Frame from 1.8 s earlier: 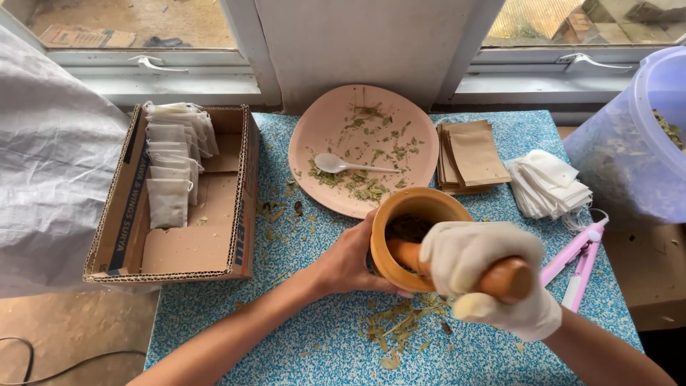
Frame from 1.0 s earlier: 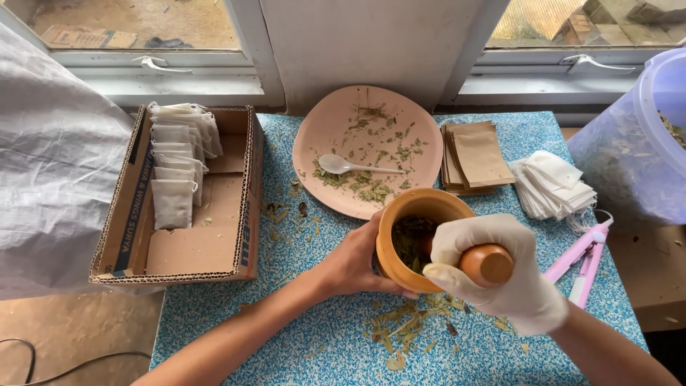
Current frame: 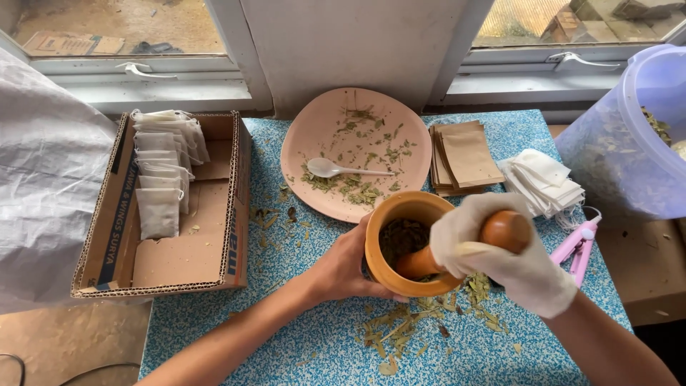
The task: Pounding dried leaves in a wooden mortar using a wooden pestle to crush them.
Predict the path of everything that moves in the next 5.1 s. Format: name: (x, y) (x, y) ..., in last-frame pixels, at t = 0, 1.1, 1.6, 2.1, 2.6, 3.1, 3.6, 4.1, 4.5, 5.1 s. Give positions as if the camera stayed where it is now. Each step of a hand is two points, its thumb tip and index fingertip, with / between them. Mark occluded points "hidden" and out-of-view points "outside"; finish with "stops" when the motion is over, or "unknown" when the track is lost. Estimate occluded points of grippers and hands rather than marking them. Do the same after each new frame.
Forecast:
wooden pestle: (461, 248) (459, 257) (452, 267) (453, 251) (447, 267) (452, 260) (444, 255) (451, 252) (463, 255) (452, 276)
right hand: (451, 249)/(466, 257) (455, 264)/(463, 272) (431, 302)/(442, 286) (425, 282)/(437, 258) (431, 314)/(415, 279) (441, 317)/(435, 286) (411, 276)/(420, 274) (430, 292)/(440, 261) (454, 261)/(475, 265) (418, 321)/(442, 314)

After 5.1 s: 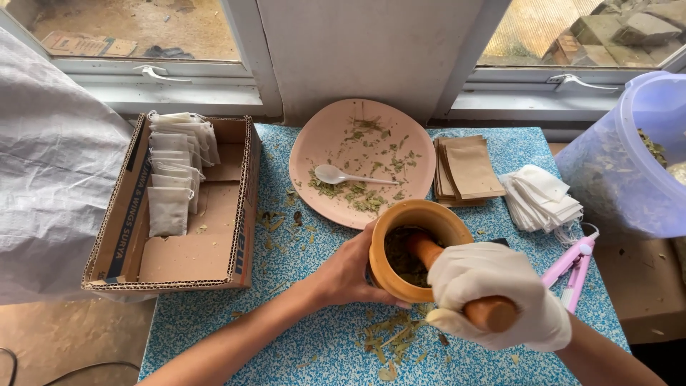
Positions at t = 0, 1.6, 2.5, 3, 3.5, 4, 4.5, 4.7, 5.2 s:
wooden pestle: (459, 280) (460, 267) (454, 275) (468, 249) (468, 273) (466, 282) (476, 287) (468, 268) (467, 269)
right hand: (425, 322)/(447, 316) (436, 272)/(461, 278) (436, 308)/(454, 306) (493, 223)/(494, 243) (453, 290)/(474, 293) (460, 310)/(477, 310) (472, 326)/(492, 323) (443, 294)/(470, 298) (442, 282)/(457, 283)

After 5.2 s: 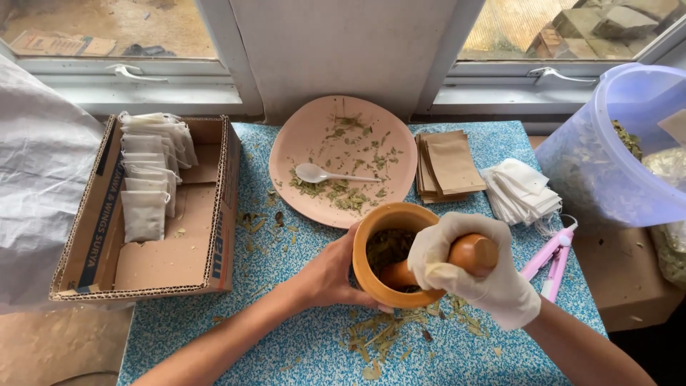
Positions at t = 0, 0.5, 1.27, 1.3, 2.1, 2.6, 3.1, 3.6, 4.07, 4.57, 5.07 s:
wooden pestle: (439, 264) (446, 278) (424, 292) (425, 292) (435, 276) (436, 270) (442, 279) (439, 277) (441, 261) (441, 266) (442, 252)
right hand: (415, 278)/(431, 278) (460, 307)/(457, 303) (392, 338)/(409, 321) (394, 339)/(412, 322) (407, 305)/(426, 306) (428, 287)/(445, 295) (445, 317)/(453, 310) (424, 325)/(436, 309) (418, 269)/(429, 273) (411, 282)/(428, 284) (422, 248)/(435, 261)

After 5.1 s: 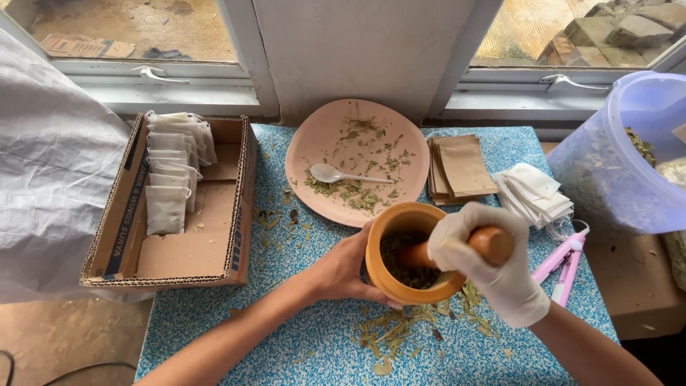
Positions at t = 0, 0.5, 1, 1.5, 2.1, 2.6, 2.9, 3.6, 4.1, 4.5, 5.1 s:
wooden pestle: (456, 251) (460, 246) (444, 268) (453, 254) (459, 253) (454, 252) (444, 285) (456, 274) (443, 276) (457, 247) (450, 263)
right hand: (436, 247)/(449, 259) (439, 231)/(455, 250) (419, 293)/(441, 294) (436, 251)/(458, 264) (440, 246)/(467, 261) (434, 259)/(454, 270) (416, 325)/(436, 318) (463, 292)/(470, 295) (424, 320)/(438, 308) (441, 232)/(461, 251) (436, 282)/(442, 285)

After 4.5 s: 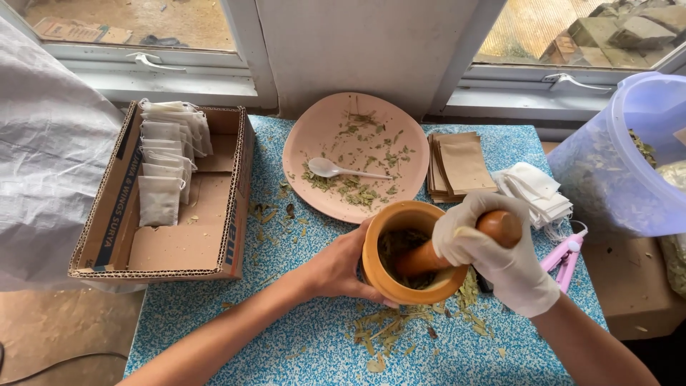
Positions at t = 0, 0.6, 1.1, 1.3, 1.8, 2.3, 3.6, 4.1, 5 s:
wooden pestle: (459, 247) (452, 263) (447, 257) (460, 254) (448, 264) (440, 276) (449, 272) (450, 260) (473, 283)
right hand: (443, 230)/(462, 250) (437, 282)/(442, 284) (445, 278)/(452, 280) (475, 244)/(475, 257) (430, 279)/(454, 286) (438, 316)/(443, 303) (433, 307)/(449, 303) (449, 278)/(455, 279) (466, 339)/(483, 328)

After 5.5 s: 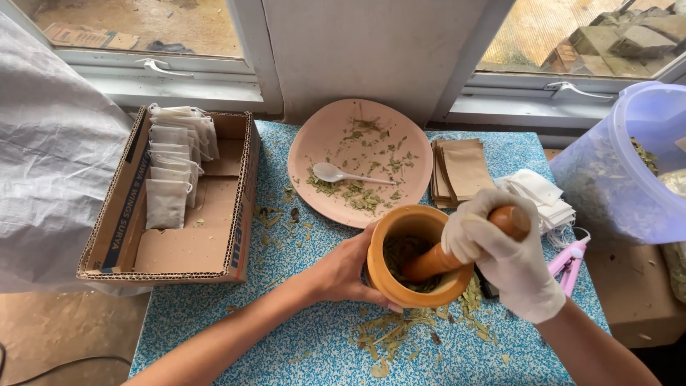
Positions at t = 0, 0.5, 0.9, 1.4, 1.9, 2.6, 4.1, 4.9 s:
wooden pestle: (464, 247) (464, 267) (461, 275) (464, 265) (464, 266) (465, 257) (450, 289) (446, 267)
right hand: (457, 226)/(475, 247) (444, 266)/(458, 293) (443, 289)/(463, 314) (453, 272)/(477, 289) (439, 274)/(470, 290) (467, 242)/(480, 264) (447, 324)/(454, 322) (417, 276)/(440, 291)

